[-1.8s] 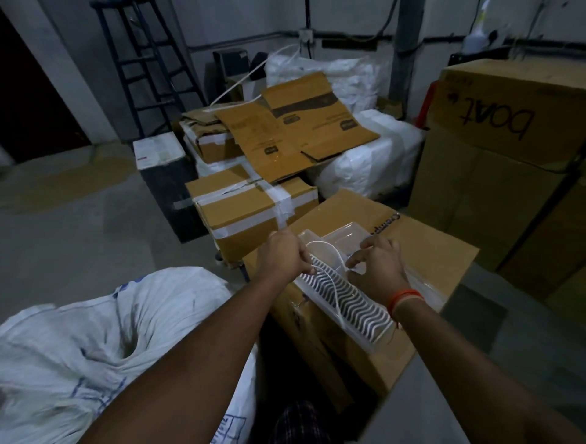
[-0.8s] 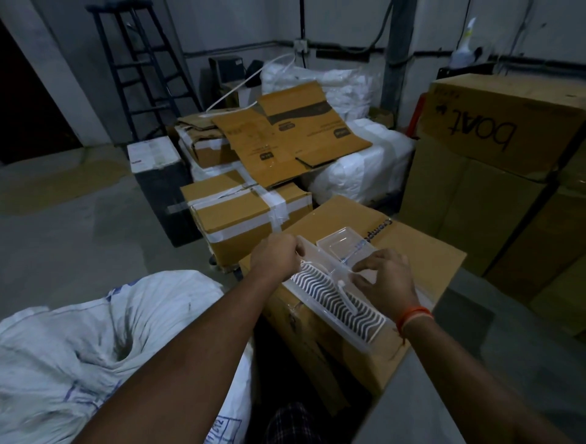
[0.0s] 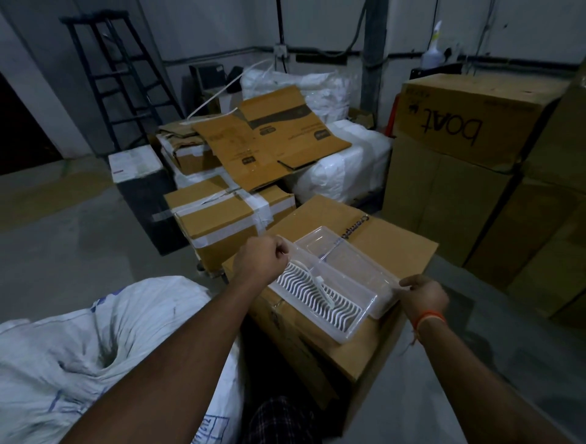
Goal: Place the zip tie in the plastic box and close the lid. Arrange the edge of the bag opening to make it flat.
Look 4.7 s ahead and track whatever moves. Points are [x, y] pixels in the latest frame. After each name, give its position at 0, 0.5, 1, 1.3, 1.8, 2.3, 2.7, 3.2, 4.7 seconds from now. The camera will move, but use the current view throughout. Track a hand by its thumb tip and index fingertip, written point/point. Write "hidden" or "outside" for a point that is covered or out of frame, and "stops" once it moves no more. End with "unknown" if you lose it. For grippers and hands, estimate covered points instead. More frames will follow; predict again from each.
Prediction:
clear plastic lid: [353, 265] [347, 249] [317, 256] [314, 268] [312, 272] [316, 281] [316, 283] [315, 289] [323, 253]
left hand: [284, 252]/[286, 250] [287, 230]/[280, 227] [270, 230]/[264, 223] [268, 238]/[255, 226] [267, 251]/[245, 236] [272, 262]/[254, 248] [262, 257]/[255, 240] [265, 247]/[276, 242] [125, 352]/[119, 345]
right hand: [394, 292]/[399, 286] [395, 254]/[397, 246] [358, 289]/[353, 284] [354, 313]/[355, 300] [347, 314]/[354, 306] [346, 319]/[352, 310] [350, 312]/[354, 307] [362, 298]/[360, 290] [177, 332]/[167, 325]

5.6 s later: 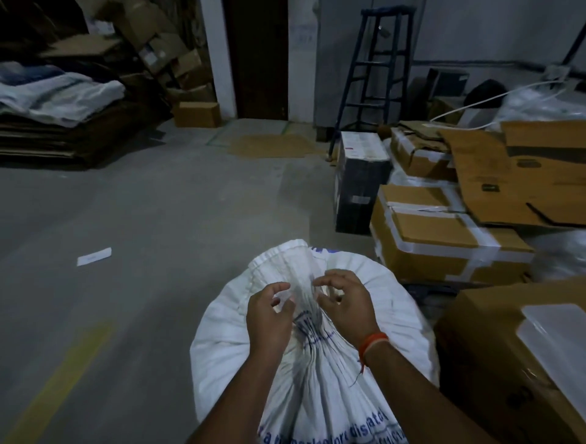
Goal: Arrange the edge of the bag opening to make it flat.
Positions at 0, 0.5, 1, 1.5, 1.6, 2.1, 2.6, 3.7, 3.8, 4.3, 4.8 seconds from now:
large white woven sack: [311, 343] [310, 342] [315, 338] [306, 339] [308, 338] [314, 357] [316, 366] [318, 367] [320, 367] [319, 358] [319, 364]
left hand: [291, 296]/[289, 284] [265, 278]/[255, 272] [272, 257]/[272, 268] [293, 282]/[285, 271] [298, 288]/[291, 272] [301, 349]/[281, 321] outside/[261, 420] [265, 426]/[256, 405] [267, 401]/[261, 378] [256, 362]/[254, 355] [236, 362]/[234, 333]
right hand: [317, 295]/[312, 285] [306, 289]/[302, 280] [313, 306]/[304, 299] [309, 245]/[305, 244] [295, 253]/[295, 251] [355, 334]/[347, 307] outside/[380, 425] [373, 438]/[377, 418] [367, 410]/[368, 392] [369, 361]/[366, 350] [416, 366]/[405, 341]

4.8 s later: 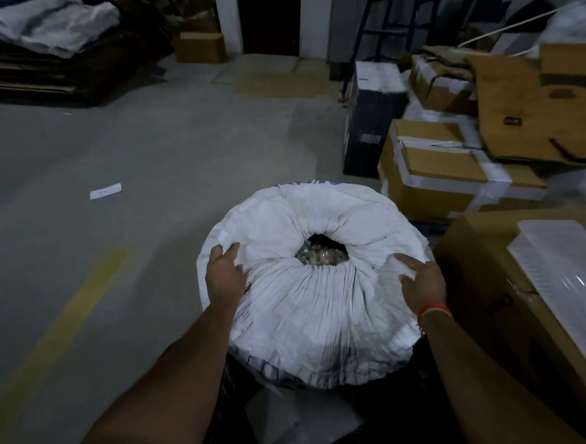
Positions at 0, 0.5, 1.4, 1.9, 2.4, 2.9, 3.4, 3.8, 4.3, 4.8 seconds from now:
large white woven sack: [316, 279] [318, 279] [325, 237] [321, 254] [315, 265] [315, 273] [316, 283] [317, 287] [315, 281] [318, 281]
left hand: [237, 268]/[236, 245] [248, 249]/[246, 234] [268, 177]/[279, 174] [274, 212]/[276, 206] [284, 288]/[289, 271] [275, 308]/[295, 281] [269, 376]/[291, 356] [294, 339]/[305, 319] [248, 271]/[245, 263] [244, 271]/[248, 259]
right hand: [406, 278]/[398, 257] [407, 251]/[402, 241] [382, 181]/[373, 172] [373, 201]/[365, 194] [319, 323]/[322, 299] [340, 336]/[321, 298] [332, 379]/[321, 356] [346, 335]/[334, 318] [394, 275]/[395, 274] [411, 273]/[410, 259]

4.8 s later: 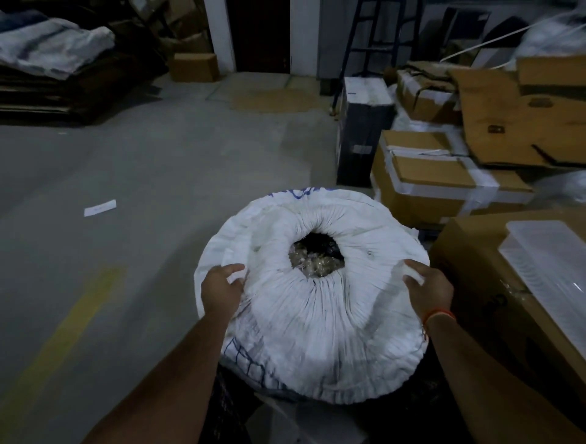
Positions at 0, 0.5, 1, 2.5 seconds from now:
large white woven sack: [315, 288] [320, 288] [315, 288] [320, 271]
left hand: [241, 281]/[245, 269] [229, 295]/[229, 283] [242, 255]/[244, 244] [249, 217]/[252, 209]
right hand: [406, 277]/[405, 263] [432, 281]/[432, 269] [394, 241]/[393, 235] [403, 203]/[396, 197]

